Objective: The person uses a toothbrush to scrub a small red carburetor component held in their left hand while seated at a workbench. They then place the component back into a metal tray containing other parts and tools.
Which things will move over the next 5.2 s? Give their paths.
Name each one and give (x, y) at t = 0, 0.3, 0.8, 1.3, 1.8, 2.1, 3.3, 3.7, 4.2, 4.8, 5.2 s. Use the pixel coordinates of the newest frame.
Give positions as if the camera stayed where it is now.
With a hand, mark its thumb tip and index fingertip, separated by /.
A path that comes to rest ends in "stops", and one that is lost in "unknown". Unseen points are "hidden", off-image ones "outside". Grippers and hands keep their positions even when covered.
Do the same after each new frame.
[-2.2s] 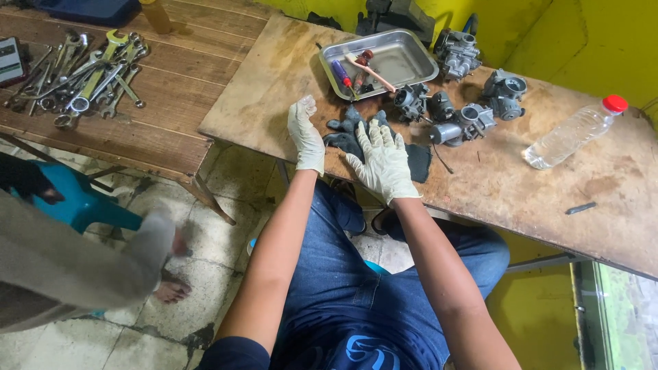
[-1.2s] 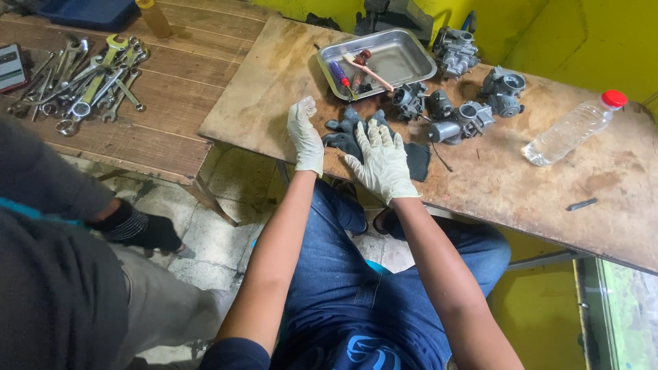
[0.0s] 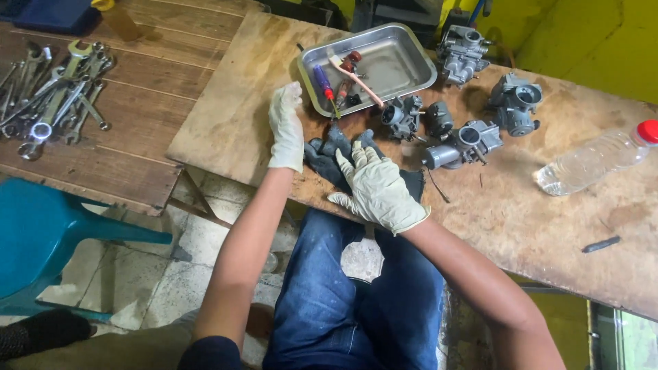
left hand: (289, 87)/(296, 83) (306, 63)/(307, 62) (358, 52)/(352, 60) (353, 77)/(360, 63) (351, 78)/(362, 58) (347, 80)/(354, 45) (341, 75)/(347, 43) (344, 78)/(349, 47) (345, 78)/(347, 47) (349, 69)/(350, 51) (351, 67)/(351, 48)
right hand: (332, 200)/(338, 155) (329, 189)/(338, 144) (331, 187)/(337, 138) (332, 195)/(338, 142) (332, 196)/(338, 145) (333, 194)/(339, 145) (376, 68)/(379, 64) (367, 68)/(367, 63) (370, 58)/(374, 57) (355, 59)/(354, 46) (343, 62)/(347, 46)

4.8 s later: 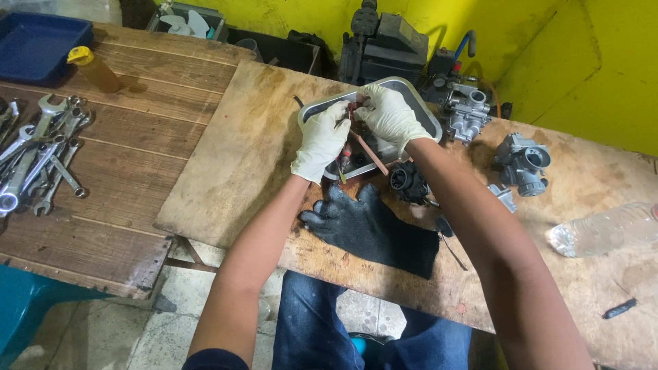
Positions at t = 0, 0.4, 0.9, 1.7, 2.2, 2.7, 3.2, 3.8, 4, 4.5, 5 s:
left hand: (349, 121)/(349, 104) (350, 119)/(350, 100) (346, 120)/(347, 98) (346, 118)/(344, 96) (357, 127)/(349, 94) (364, 129)/(350, 95) (363, 127)/(347, 93) (367, 129)/(351, 95) (366, 129)/(351, 94) (365, 130)/(355, 95) (372, 132)/(359, 98)
right hand: (357, 115)/(355, 102) (346, 120)/(348, 102) (354, 117)/(347, 99) (353, 115)/(353, 112) (352, 100)/(356, 101) (352, 104)/(355, 105) (351, 104)/(353, 104) (357, 101)/(357, 105) (358, 99)/(359, 104) (357, 103)/(355, 110) (359, 107)/(361, 107)

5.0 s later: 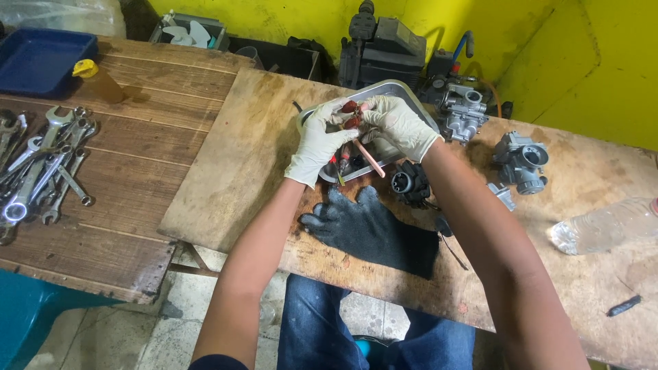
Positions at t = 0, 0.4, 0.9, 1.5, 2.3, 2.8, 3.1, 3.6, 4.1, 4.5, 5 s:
pink toothbrush: (363, 152) (363, 152) (363, 152) (363, 152) (373, 120) (373, 121) (374, 116) (367, 120) (377, 122) (374, 132) (380, 123)
small red carburetor float: (351, 114) (344, 109) (339, 105) (339, 105) (331, 105) (339, 111) (340, 115) (342, 117) (340, 113) stops
left hand: (369, 135)/(356, 102) (355, 124)/(339, 94) (350, 122)/(330, 91) (350, 122)/(330, 92) (343, 119)/(320, 90) (346, 126)/(332, 96) (355, 126)/(343, 96) (355, 128)/(346, 104) (353, 128)/(338, 100) (349, 129)/(334, 97) (349, 126)/(333, 98)
right hand: (355, 111)/(358, 111) (358, 110)/(361, 112) (380, 123)/(379, 121) (378, 117)/(378, 120) (385, 140)/(387, 130) (398, 136)/(390, 119) (395, 134)/(388, 116) (386, 137)/(382, 121) (400, 140)/(395, 122) (396, 147)/(390, 131) (400, 146)/(400, 126)

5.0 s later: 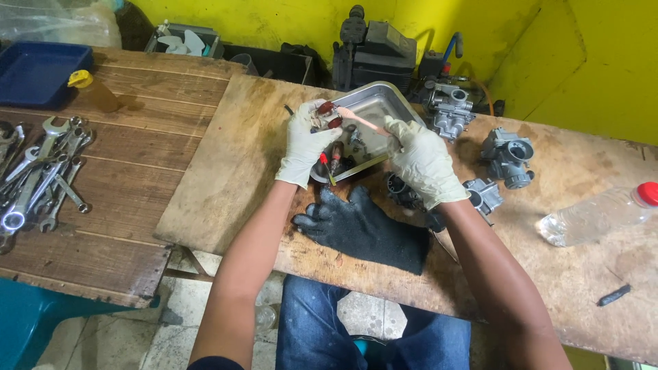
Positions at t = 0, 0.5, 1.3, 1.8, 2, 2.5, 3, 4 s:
pink toothbrush: (368, 124) (371, 121) (365, 123) (362, 127) (359, 137) (364, 124) (359, 124) (353, 130)
left hand: (340, 128)/(323, 101) (343, 125)/(323, 102) (327, 106)/(340, 111) (317, 105)/(332, 110) (306, 107)/(319, 112) (323, 107)/(333, 112) (330, 110)/(338, 115) (347, 128)/(347, 120)
right hand: (389, 147)/(389, 127) (391, 141)/(386, 125) (389, 144)/(384, 125) (386, 147)/(380, 129) (382, 150)/(378, 134) (388, 145)/(384, 127) (378, 147)/(371, 131) (377, 146)/(370, 131)

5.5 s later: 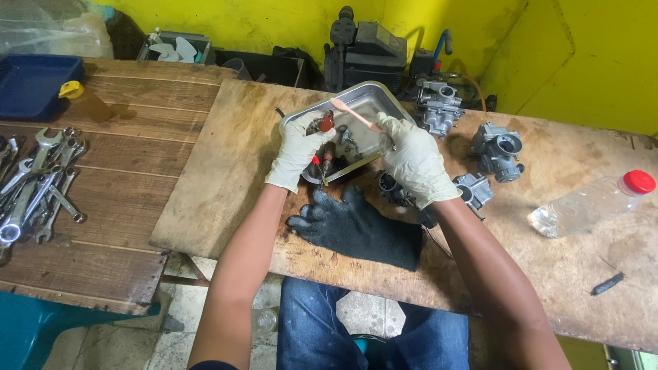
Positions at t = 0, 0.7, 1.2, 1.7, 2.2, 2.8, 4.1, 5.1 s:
pink toothbrush: (361, 118) (360, 119) (360, 123) (354, 130) (352, 129) (357, 137) (382, 135) (371, 136)
small red carburetor float: (323, 122) (322, 116) (320, 115) (314, 111) (311, 107) (315, 112) (325, 131) (319, 120)
left hand: (339, 131)/(330, 114) (336, 127)/(331, 113) (334, 126)/(331, 114) (328, 122)/(327, 110) (320, 117)/(326, 113) (314, 109)/(324, 109) (330, 144)/(325, 135) (312, 122)/(314, 110)
right hand: (383, 141)/(380, 122) (384, 140)/(378, 122) (384, 141)/(379, 124) (374, 146)/(369, 132) (376, 147)/(369, 131) (380, 149)/(376, 137) (401, 151)/(397, 131) (385, 135)/(393, 137)

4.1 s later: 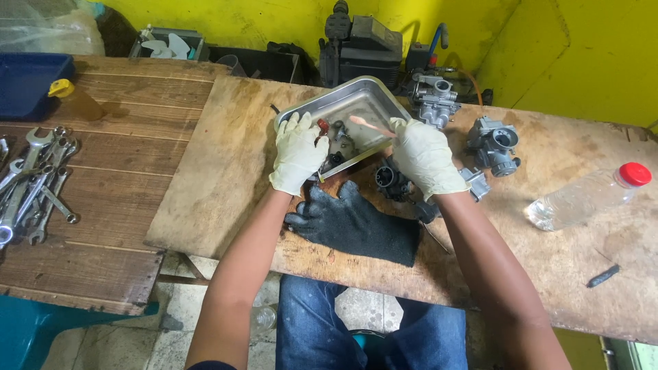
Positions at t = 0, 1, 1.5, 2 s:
pink toothbrush: (378, 129) (367, 131) (394, 139) hidden
left hand: (326, 139)/(320, 130) (308, 118)/(309, 106) (307, 116)/(307, 106) (294, 112)/(299, 103)
right hand: (398, 146)/(393, 126) (382, 130)/(389, 132) (347, 135)/(343, 129) (355, 132)/(346, 133)

